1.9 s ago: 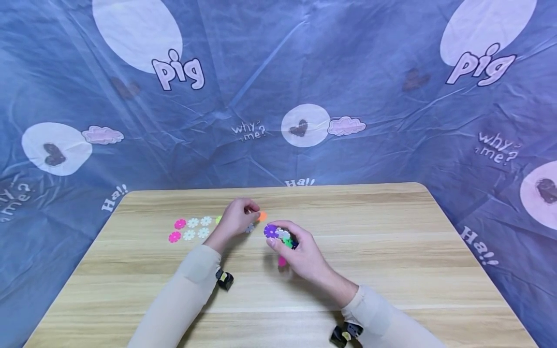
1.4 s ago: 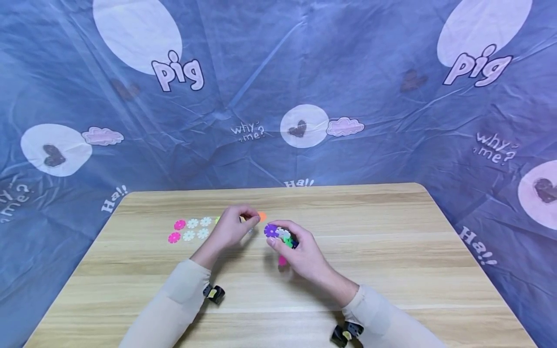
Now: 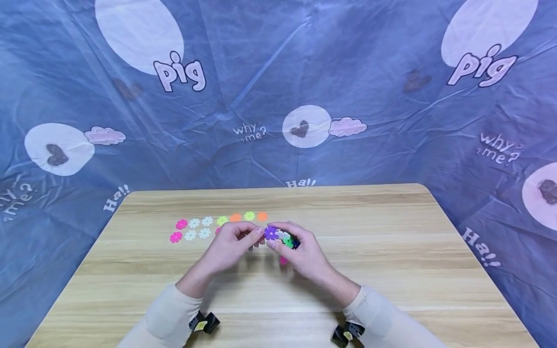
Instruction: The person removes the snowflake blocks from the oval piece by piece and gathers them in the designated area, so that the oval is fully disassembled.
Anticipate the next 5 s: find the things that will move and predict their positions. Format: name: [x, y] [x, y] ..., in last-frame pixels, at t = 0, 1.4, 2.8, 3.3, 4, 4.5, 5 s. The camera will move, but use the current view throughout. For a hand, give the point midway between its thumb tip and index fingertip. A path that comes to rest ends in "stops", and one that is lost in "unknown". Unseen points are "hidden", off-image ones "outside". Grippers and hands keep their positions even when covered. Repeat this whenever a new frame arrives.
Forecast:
purple snowflake block: [272, 233] [265, 233] [264, 234] [262, 232] [258, 230] [260, 228] [262, 225]
white snowflake block: [283, 235] [273, 232] [271, 234] [269, 234] [270, 229] stops
green snowflake block: [289, 243] [281, 237] stops
left hand: [268, 237] [270, 234] [270, 232] [268, 233] [263, 230] [264, 226] [264, 225]

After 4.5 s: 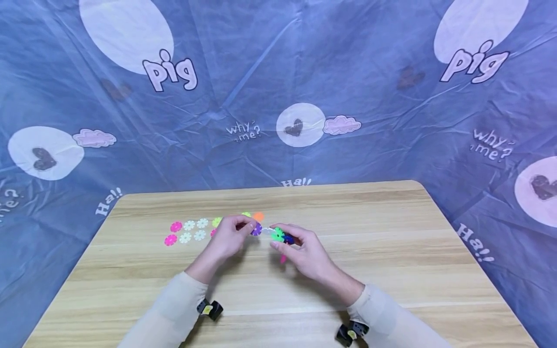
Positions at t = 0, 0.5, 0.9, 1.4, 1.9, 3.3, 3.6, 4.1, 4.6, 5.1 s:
left hand: [259, 227] [260, 225] [260, 227] [261, 228] [261, 227] [267, 234] [266, 234] [261, 230] [265, 230] [270, 234]

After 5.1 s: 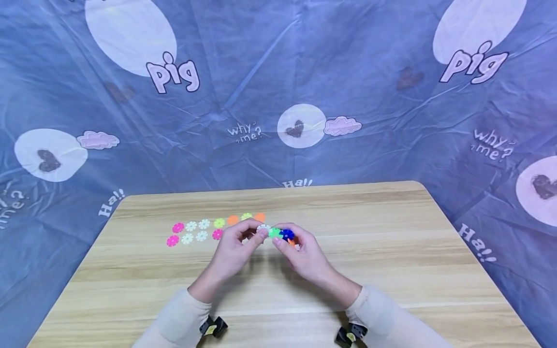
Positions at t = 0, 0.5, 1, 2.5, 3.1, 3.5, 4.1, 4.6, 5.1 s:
white snowflake block: [264, 230] [264, 229] [263, 230] [249, 226] [232, 231] [221, 235] [206, 244] [198, 248] [197, 249]
left hand: [272, 234] [272, 233] [273, 233] [251, 227] [231, 233] [220, 236] [204, 245] [197, 248] [201, 241]

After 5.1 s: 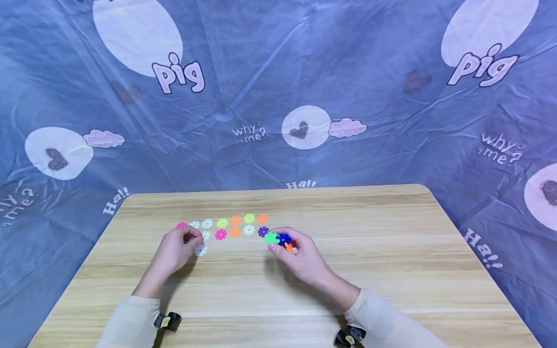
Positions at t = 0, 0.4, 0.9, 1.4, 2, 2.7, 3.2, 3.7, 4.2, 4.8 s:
green snowflake block: [272, 239] [271, 240] [270, 241] [266, 246] [258, 248] [254, 247] [255, 249] [252, 251] [252, 251] [247, 251]
dark blue snowflake block: [284, 239] [283, 241] [283, 241] [279, 245] [270, 246] [263, 243] [262, 245] [260, 250] stops
chain of interlocked snowflake blocks: [287, 245] [287, 247] [287, 247] [283, 250] [278, 250] [273, 247] stops
left hand: [204, 242] [227, 240] [247, 245] [259, 247] [260, 248] [255, 247] [261, 248] [259, 252] [257, 253] [253, 253]
right hand: [273, 242] [272, 245] [272, 245] [268, 250] [269, 250] stops

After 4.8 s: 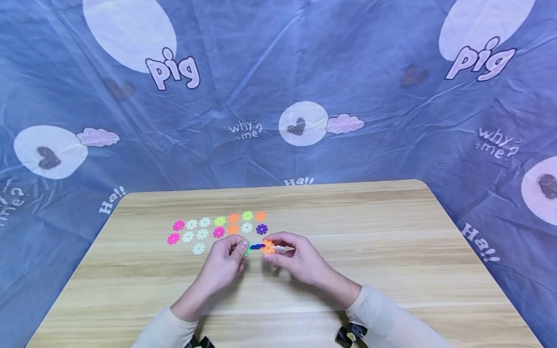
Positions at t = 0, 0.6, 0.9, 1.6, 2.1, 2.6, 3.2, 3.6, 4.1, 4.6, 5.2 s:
green snowflake block: [245, 249] [230, 243] [225, 242] [219, 243] stops
left hand: [251, 251] [233, 244] [225, 242] [219, 245] [219, 245] [220, 242] [230, 241] [243, 243] [255, 248] stops

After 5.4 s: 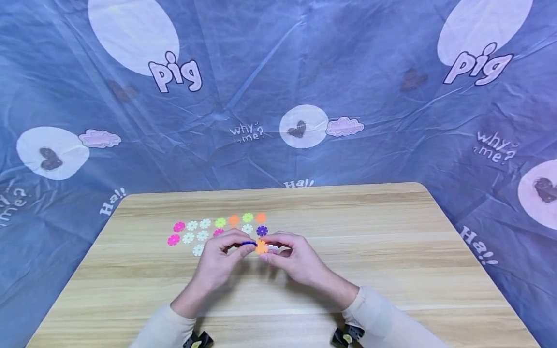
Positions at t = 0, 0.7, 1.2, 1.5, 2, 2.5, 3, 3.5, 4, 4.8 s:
dark blue snowflake block: [248, 243] [244, 239] [240, 239] [237, 238] [235, 238] [237, 242] [237, 245] [237, 245] hidden hidden
left hand: [259, 248] [254, 245] [243, 240] [240, 238] [237, 239] [238, 242] [238, 246] [240, 242] [246, 248] [253, 254]

